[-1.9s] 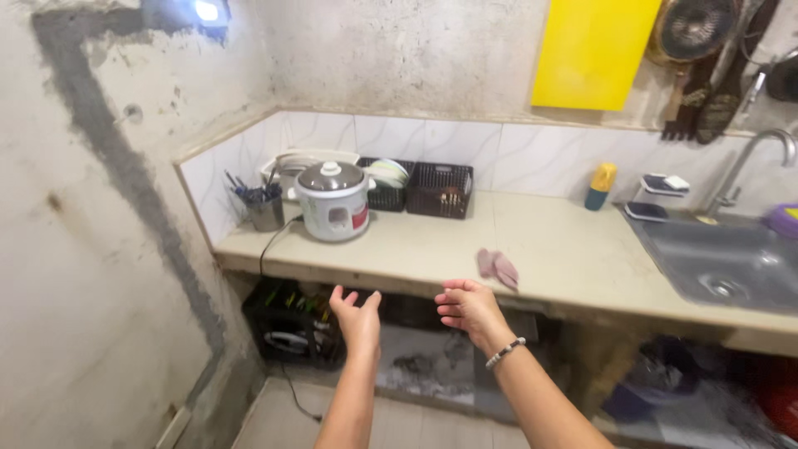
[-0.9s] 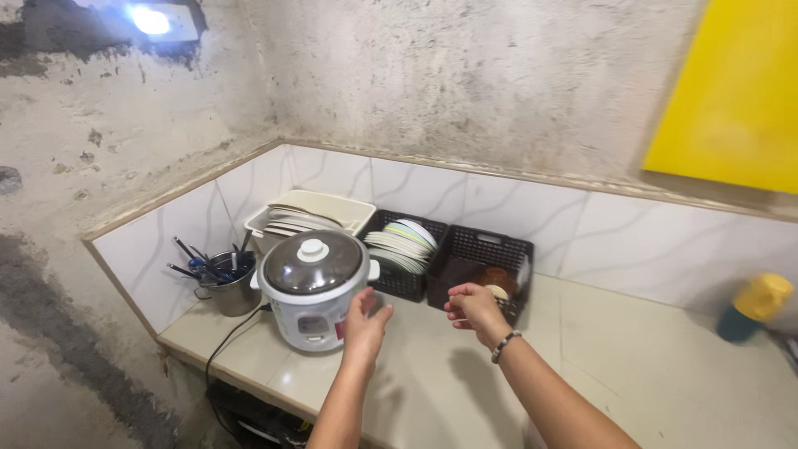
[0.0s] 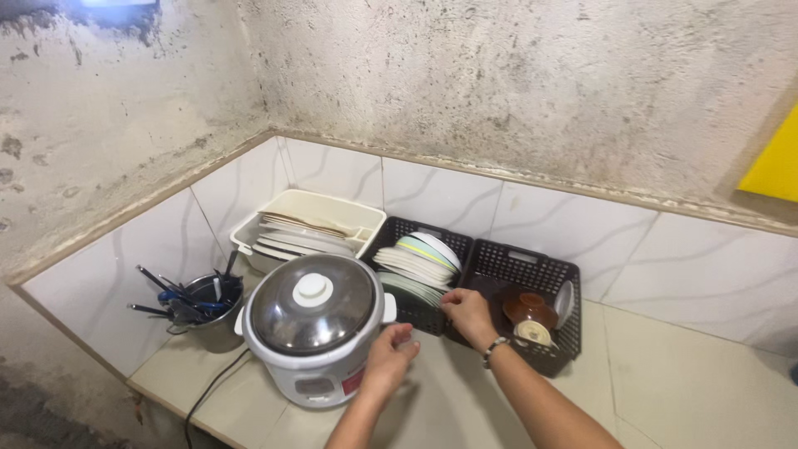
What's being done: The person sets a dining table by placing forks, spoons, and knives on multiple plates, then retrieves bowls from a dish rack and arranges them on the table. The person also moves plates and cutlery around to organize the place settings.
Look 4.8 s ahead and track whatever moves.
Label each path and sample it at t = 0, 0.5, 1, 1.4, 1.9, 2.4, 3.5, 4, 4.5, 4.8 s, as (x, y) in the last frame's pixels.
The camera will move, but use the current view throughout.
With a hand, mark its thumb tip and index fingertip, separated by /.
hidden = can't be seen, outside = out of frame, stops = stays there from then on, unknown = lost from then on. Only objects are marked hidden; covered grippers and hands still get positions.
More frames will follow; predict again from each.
small white saucer: (565, 303) (565, 303) hidden hidden hidden (535, 266) (444, 320) (442, 322) (437, 313) (417, 301)
shallow white bowl with cartoon prints: (436, 248) (436, 248) (436, 248) (436, 248) (436, 248) (436, 248) (423, 239) (416, 234) (423, 231) (429, 195)
left hand: (417, 343)/(410, 324) (434, 326)/(427, 312) (458, 332)/(452, 318) (458, 324)/(451, 313) (462, 325)/(455, 313) (468, 316)/(464, 309) (425, 328)/(422, 319) (422, 329)/(420, 322) (417, 319)/(414, 309) (398, 312)/(394, 301)
right hand: (445, 306)/(445, 303) (505, 308)/(508, 299) (542, 282)/(542, 278) (567, 289)/(570, 287) (563, 288)/(565, 285) (554, 260)/(554, 249) (427, 240)/(433, 231) (423, 238)/(420, 225) (440, 232)/(440, 232) (451, 199)/(452, 178)

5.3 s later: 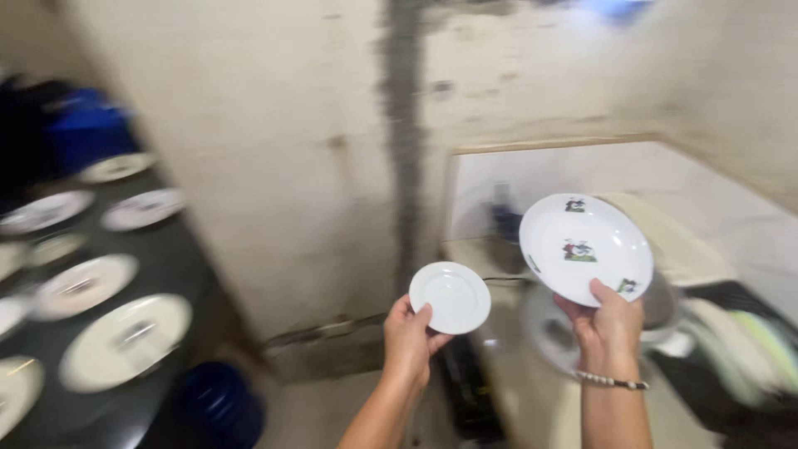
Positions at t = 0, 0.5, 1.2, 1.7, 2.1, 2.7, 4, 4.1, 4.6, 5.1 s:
small white saucer: (449, 297) (154, 406) outside outside outside outside outside outside outside (19, 169)
shallow white bowl with cartoon prints: (585, 248) (312, 305) (138, 307) outside outside outside outside outside outside outside
left hand: (425, 304)/(424, 294) (127, 427)/(137, 410) outside outside outside outside outside outside outside (17, 169)/(34, 169)
right hand: (593, 284)/(613, 260) (333, 330)/(345, 317) (163, 328)/(184, 298) (27, 330)/(56, 304) (25, 327)/(55, 311) outside outside outside outside (12, 212)/(32, 218)

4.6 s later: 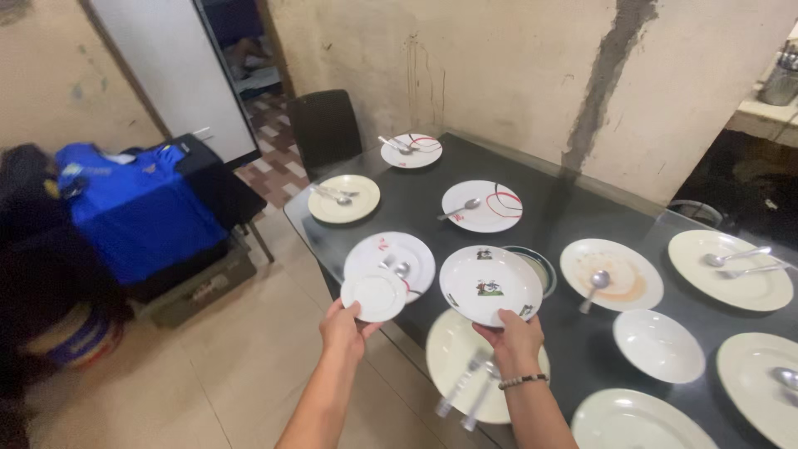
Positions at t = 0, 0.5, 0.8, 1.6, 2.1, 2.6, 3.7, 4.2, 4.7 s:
small white saucer: (374, 294) (347, 251) (348, 231) (364, 195) (388, 197) (411, 204) (416, 206) (410, 187) (410, 187)
shallow white bowl with cartoon prints: (490, 286) (429, 261) (406, 231) (386, 217) (381, 220) stops
left hand: (356, 304)/(353, 296) (333, 255)/(335, 248) (334, 233)/(335, 229) (352, 194)/(353, 193) (376, 194)/(380, 194) (399, 202)/(403, 200) (406, 205)/(402, 202) (389, 208)/(390, 193) (383, 254)/(387, 240)
right hand: (501, 312)/(512, 298) (452, 280)/(460, 278) (424, 250)/(434, 247) (407, 231)/(415, 230) (402, 238)/(408, 239) (395, 239)/(406, 244) (426, 273)/(430, 277) (421, 275)/(426, 278) (436, 315)/(438, 317)

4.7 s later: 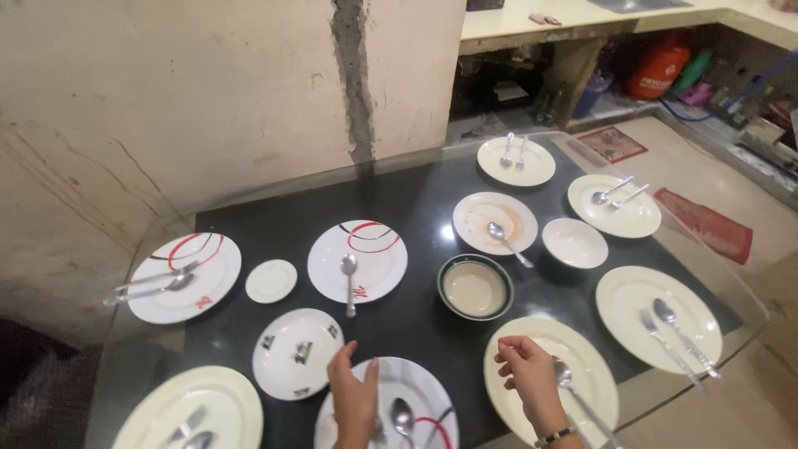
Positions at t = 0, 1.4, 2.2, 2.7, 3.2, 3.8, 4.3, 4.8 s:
cream dinner plate: (658, 318) (658, 318) (658, 318) (658, 318) (658, 318) (620, 305) (607, 310) (597, 302)
bunch of metal spoons and forks: (673, 333) (673, 333) (633, 317) (630, 312) (633, 289) (575, 305) (529, 336) (538, 363)
left hand: (373, 362)/(351, 345) (527, 371)/(516, 362) (622, 334)/(609, 329) (633, 328)/(628, 327) (625, 305)/(628, 312) (575, 316)/(575, 327) (529, 350)/(525, 360) (547, 375)/(530, 385)
right hand: (502, 346)/(499, 346) (646, 346)/(645, 347) (646, 324)/(648, 319) (637, 325)/(633, 329) (643, 303)/(634, 308) (667, 315)/(674, 309) (657, 309)/(656, 302) (649, 299)/(648, 291)

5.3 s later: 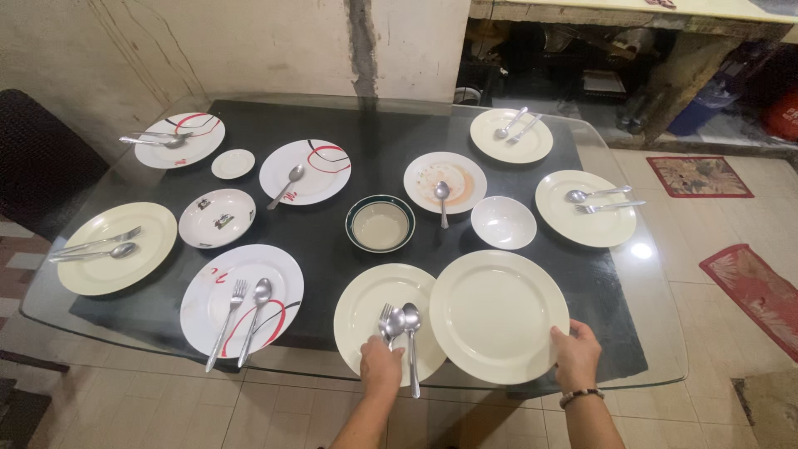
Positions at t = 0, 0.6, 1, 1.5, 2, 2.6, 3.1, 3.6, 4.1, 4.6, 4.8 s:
cream dinner plate: (499, 316) (500, 318) (492, 323) (412, 319) (391, 326) stops
bunch of metal spoons and forks: (390, 329) (401, 325) (402, 320) (341, 287) (285, 278) (220, 282) (212, 297) (215, 274) (197, 279) (206, 271) (201, 270)
metal spoon: (254, 314) (254, 314) (254, 314) (254, 314) (254, 314) (251, 307) (249, 301) (234, 272) hidden hidden hidden
metal fork: (228, 317) (228, 317) (228, 317) (228, 317) (228, 317) hidden hidden hidden (244, 304) (227, 266) (224, 265)
left hand: (401, 349)/(383, 346) (397, 336)/(386, 341) (406, 339)/(395, 343) (345, 307)/(343, 310) (308, 296)/(306, 298) (243, 298)/(244, 309) (237, 317)/(234, 320) (234, 293)/(232, 297) (221, 299)/(219, 307) (226, 290)/(225, 293) (220, 288)/(220, 292)
right hand: (553, 328)/(562, 322) (554, 326)/(564, 319) (547, 328)/(555, 321) (464, 310)/(469, 303) (443, 322)/(453, 318) (317, 304)/(317, 307) (259, 321)/(262, 333) (243, 300)/(242, 311) (248, 324)/(261, 334) (232, 288)/(232, 296) (241, 295)/(249, 300)

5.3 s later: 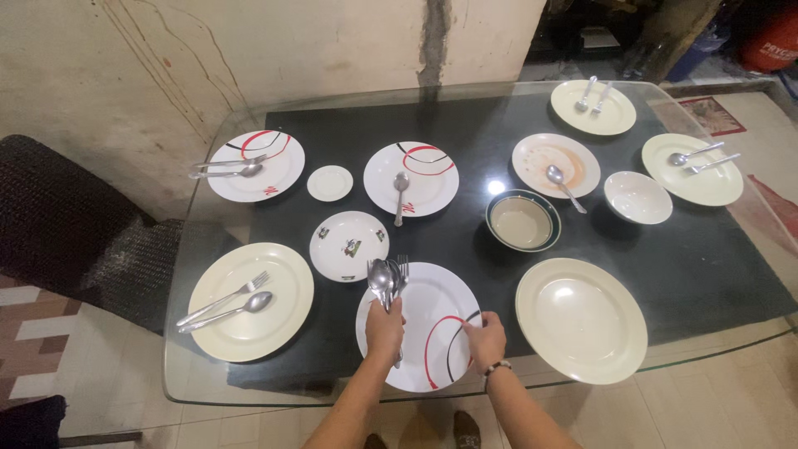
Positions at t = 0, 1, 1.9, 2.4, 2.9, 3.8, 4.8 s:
white plate with red and black swirls: (420, 326) (579, 321) (491, 304) (445, 302) (450, 288) stops
bunch of metal spoons and forks: (387, 286) (475, 267) (430, 252) (349, 256) (253, 272) (224, 274) (251, 255)
metal spoon and fork pair: (231, 304) (231, 304) (231, 304) (231, 304) (231, 304) (254, 276) hidden
left hand: (399, 300)/(396, 311) (489, 280)/(485, 290) (446, 265)/(443, 274) (361, 268)/(361, 279) (265, 287)/(259, 292) (232, 289)/(222, 292) (256, 270)/(250, 273)
right hand: (465, 322)/(478, 317) (629, 314)/(642, 307) (531, 286)/(532, 289) (474, 276)/(486, 262) (292, 289)/(295, 291) (262, 254)/(268, 262) (298, 261)/(306, 262)

